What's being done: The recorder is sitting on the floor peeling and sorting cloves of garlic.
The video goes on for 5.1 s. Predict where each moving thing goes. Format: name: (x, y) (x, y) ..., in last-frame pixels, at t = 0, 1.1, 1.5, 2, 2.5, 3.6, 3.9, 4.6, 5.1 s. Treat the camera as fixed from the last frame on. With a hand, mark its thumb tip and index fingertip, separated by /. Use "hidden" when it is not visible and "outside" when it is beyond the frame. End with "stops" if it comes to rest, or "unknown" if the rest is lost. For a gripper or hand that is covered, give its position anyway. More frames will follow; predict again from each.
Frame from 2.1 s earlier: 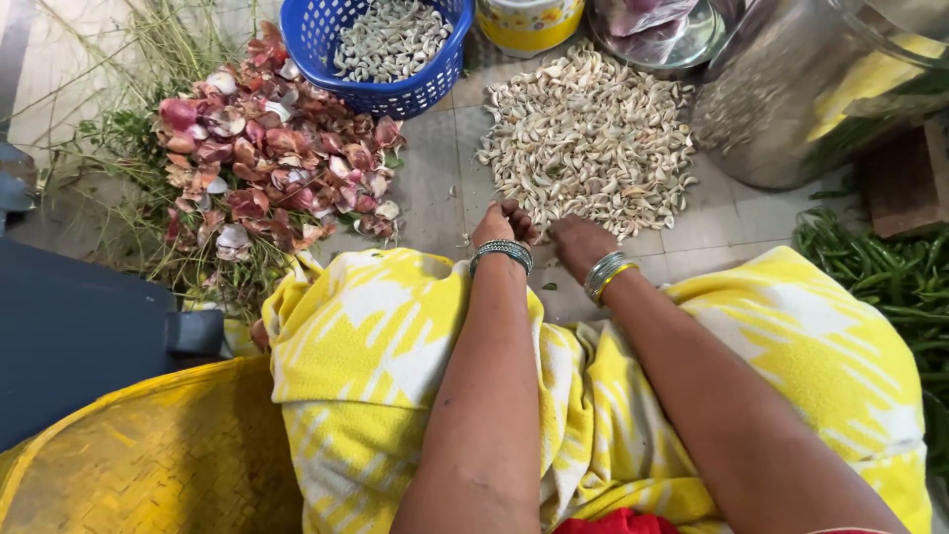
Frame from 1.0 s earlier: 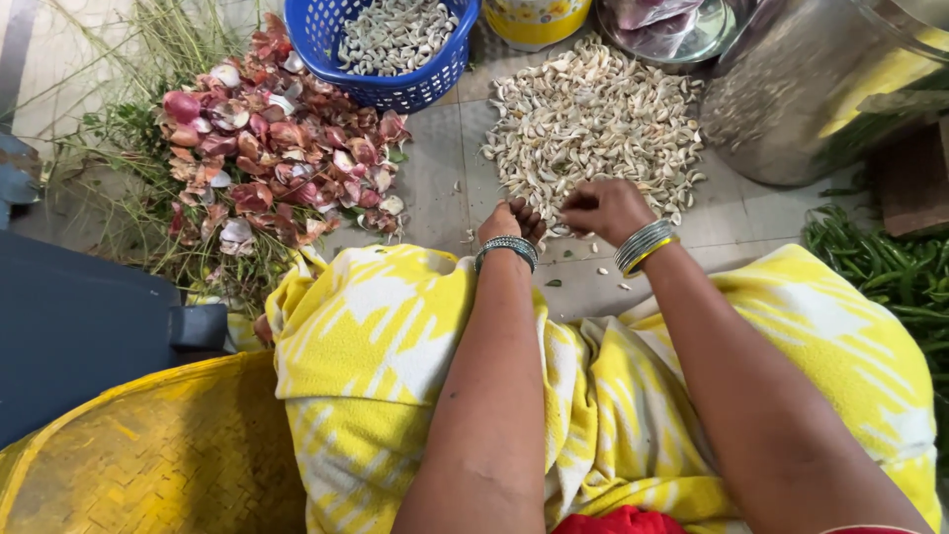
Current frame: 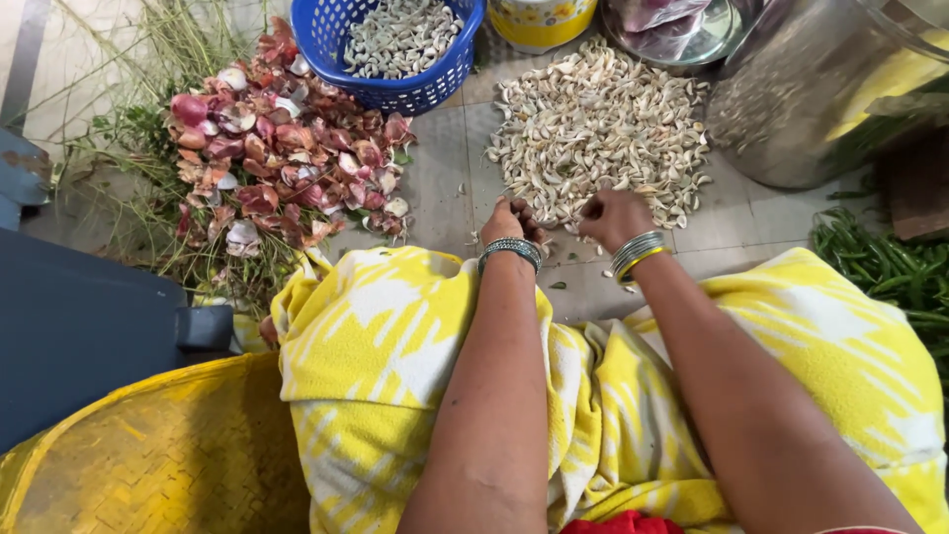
handful of garlic cloves: (520, 220) (521, 215) (430, 174) (423, 194) (520, 198) (556, 208) (532, 220) (518, 220) (549, 218)
small bunch of garlic skins: hidden hidden (508, 235) (490, 220) (471, 204) stops
left hand: (500, 196)/(518, 205) (504, 195)/(521, 199) (402, 156)/(416, 136) (395, 181)/(408, 174) (497, 180)/(514, 181) (547, 179)/(562, 184) (517, 204)/(530, 195) (509, 207)/(511, 194) (545, 202)/(549, 192)
right hand: (580, 227)/(588, 215) (567, 187)/(562, 194) (509, 252)/(509, 235) (477, 251)/(467, 243) (604, 223)/(598, 215) (596, 183)/(591, 179) (568, 222)/(568, 216) (575, 218)/(582, 211) (573, 238)/(580, 243)

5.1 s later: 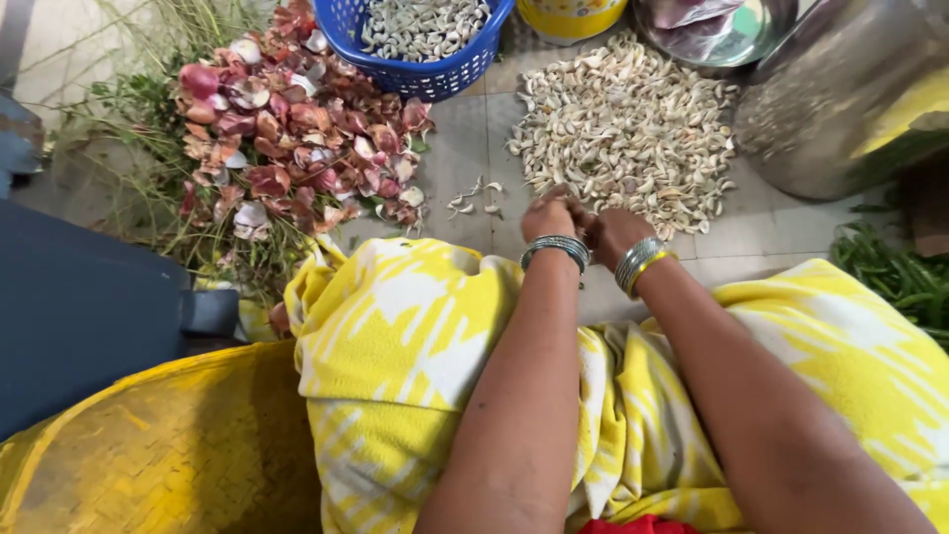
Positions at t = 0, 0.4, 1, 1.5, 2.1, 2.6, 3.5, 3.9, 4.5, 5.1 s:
handful of garlic cloves: (564, 214) (575, 219) (672, 142) (592, 184) (587, 213) (618, 212) (590, 210) (590, 207) (587, 212) (585, 214)
left hand: (560, 197)/(565, 187) (565, 207)/(580, 194) (656, 121)/(678, 117) (573, 161)/(591, 161) (580, 189)/(592, 190) (642, 182)/(643, 182) (587, 193)/(590, 183) stops
right hand: (588, 236)/(595, 241) (614, 221)/(624, 218) (704, 203)/(702, 198) (645, 232)/(638, 227) (646, 203)/(653, 191) (669, 183)/(654, 182) (635, 242)/(641, 234) (690, 192)/(691, 187) (630, 247)/(632, 236) (635, 249)/(634, 238)

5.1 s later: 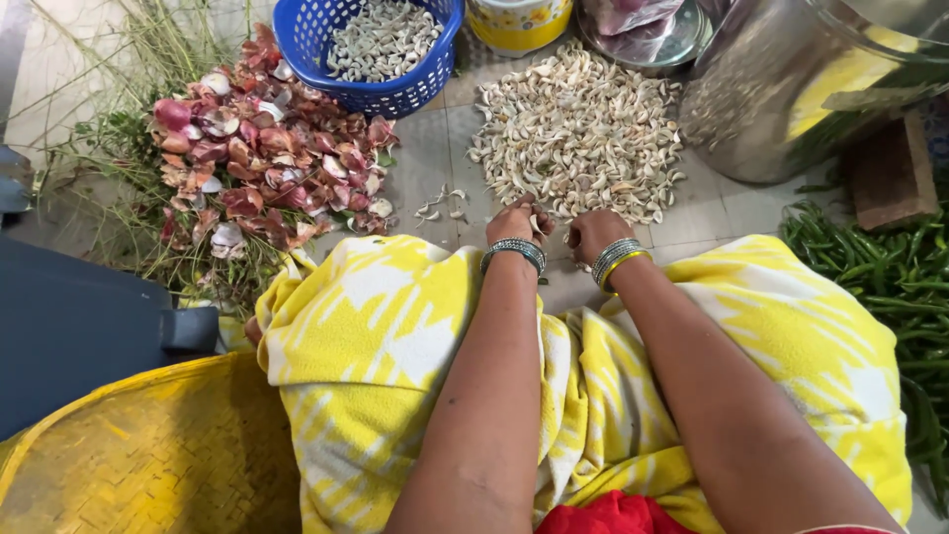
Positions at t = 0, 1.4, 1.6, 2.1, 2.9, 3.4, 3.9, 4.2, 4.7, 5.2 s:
handful of garlic cloves: (532, 223) (527, 222) (526, 222) (539, 221) (558, 237) (429, 154) (595, 195) (604, 194) (627, 187) (620, 191)
small green leaf scrap: (543, 280) (543, 280) (543, 280) hidden hidden hidden hidden hidden (434, 226) (451, 229)
left hand: (526, 203)/(531, 195) (508, 196)/(527, 200) (505, 196)/(524, 200) (520, 192)/(539, 198) (546, 210)/(565, 216) (398, 130)/(399, 129) (567, 171)/(593, 167) (580, 169)/(605, 167) (604, 163)/(629, 159) (591, 162)/(616, 162)
right hand: (578, 252)/(577, 242) (578, 222)/(584, 215) (586, 206)/(589, 198) (595, 244)/(605, 231) (611, 185)/(602, 178) (564, 296)/(550, 306) (472, 298)/(464, 288) (448, 250)/(435, 236) (455, 255)/(430, 236) (468, 217)/(462, 184)

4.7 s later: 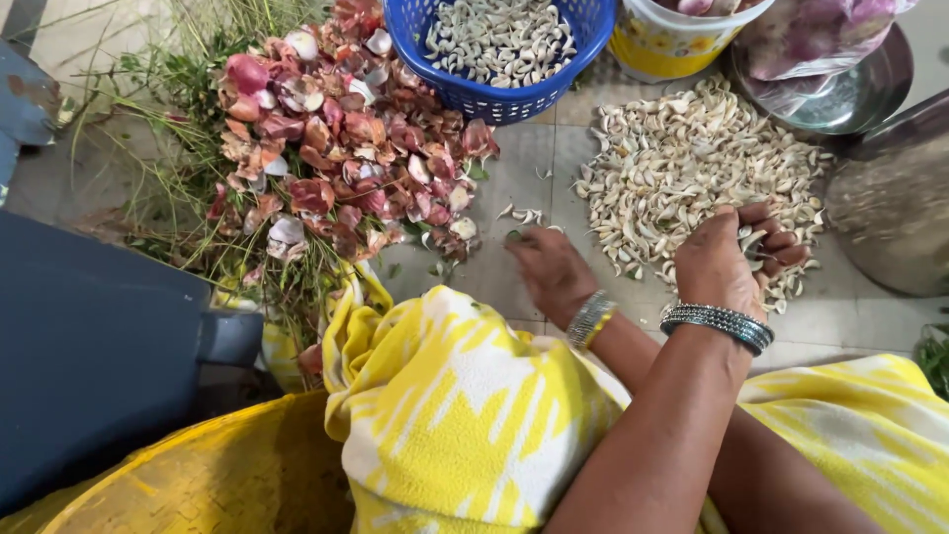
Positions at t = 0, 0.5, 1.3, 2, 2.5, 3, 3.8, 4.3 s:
handful of garlic cloves: (750, 245) (738, 247) (659, 197) (606, 238) (612, 244) (627, 263) (630, 247) (614, 250)
small bunch of garlic skins: (525, 217) (527, 216) (506, 193) stops
left hand: (728, 210)/(761, 214) (711, 205)/(743, 213) (650, 170)/(661, 176) (590, 208)/(610, 214) (598, 214)/(619, 218) (618, 237)/(630, 239) (622, 227)/(635, 223) (604, 225)/(619, 227)
right hand: (523, 269)/(502, 243) (540, 226)/(541, 187) (731, 220)/(702, 183) (685, 276)/(684, 270) (728, 247)/(732, 237) (642, 203)/(638, 196) (689, 311)/(692, 306) (690, 275)/(691, 266)

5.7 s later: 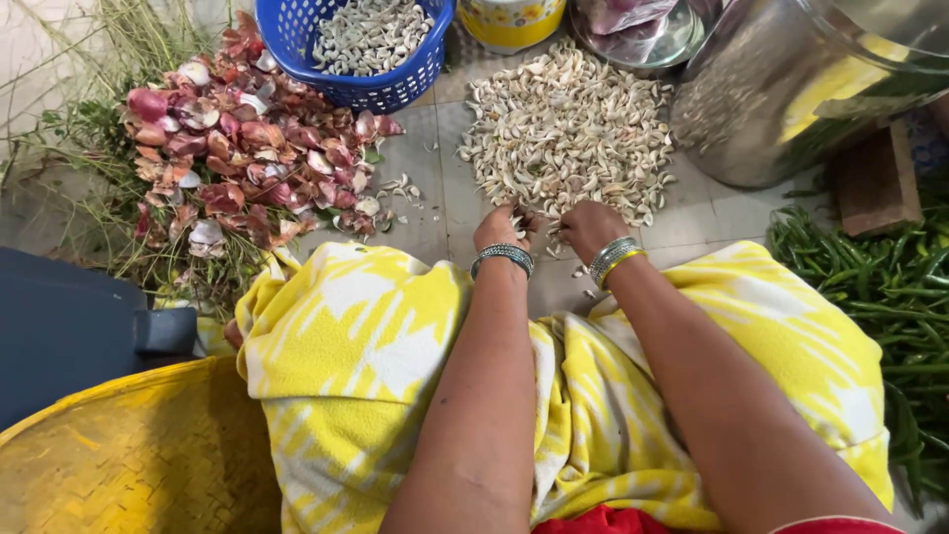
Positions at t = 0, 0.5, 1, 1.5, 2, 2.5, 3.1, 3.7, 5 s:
handful of garlic cloves: (517, 225) (522, 223) (515, 228) (519, 227) (515, 234) (529, 228) (519, 227) (519, 233) (478, 210)
left hand: (512, 198)/(517, 202) (506, 197)/(525, 203) (496, 205)/(514, 210) (498, 203)/(518, 207) (494, 212)/(510, 211) (513, 199)/(530, 206) (502, 203)/(517, 207) (503, 207)/(515, 211) (451, 201)/(466, 192)
right hand: (559, 236)/(563, 232) (560, 194)/(556, 196) (570, 227)/(577, 222) (544, 218)/(554, 214) (569, 216)/(575, 218) (582, 201)/(593, 199) (577, 222)/(575, 217) (549, 226)/(543, 219) (535, 245)/(530, 244)

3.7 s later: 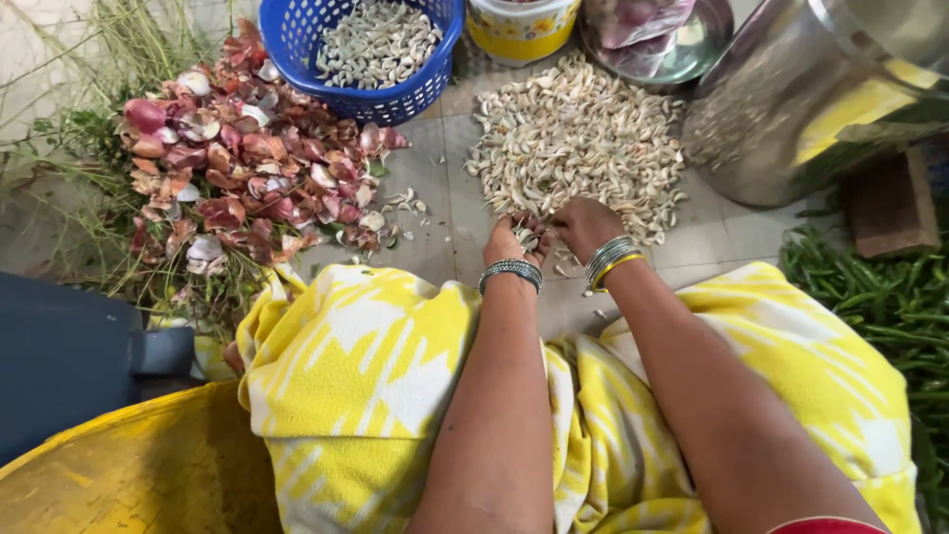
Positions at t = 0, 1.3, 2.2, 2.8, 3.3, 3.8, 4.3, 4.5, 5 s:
handful of garlic cloves: (525, 237) (483, 214) (405, 64) hidden hidden hidden hidden hidden hidden
left hand: (509, 210)/(522, 215) (455, 203)/(471, 195) (318, 52)/(373, 38) (474, 198)/(493, 193) (483, 213)/(495, 207) (495, 219)/(505, 213) (565, 229)/(569, 224) (546, 222)/(551, 223) (523, 218)/(547, 225)
right hand: (557, 232)/(551, 224) (542, 251)/(536, 250) outside/(440, 5) (625, 236)/(630, 238) (606, 305)/(598, 299) (573, 253)/(577, 248) (578, 240)/(578, 229) (588, 233)/(584, 225) (575, 233)/(581, 227)

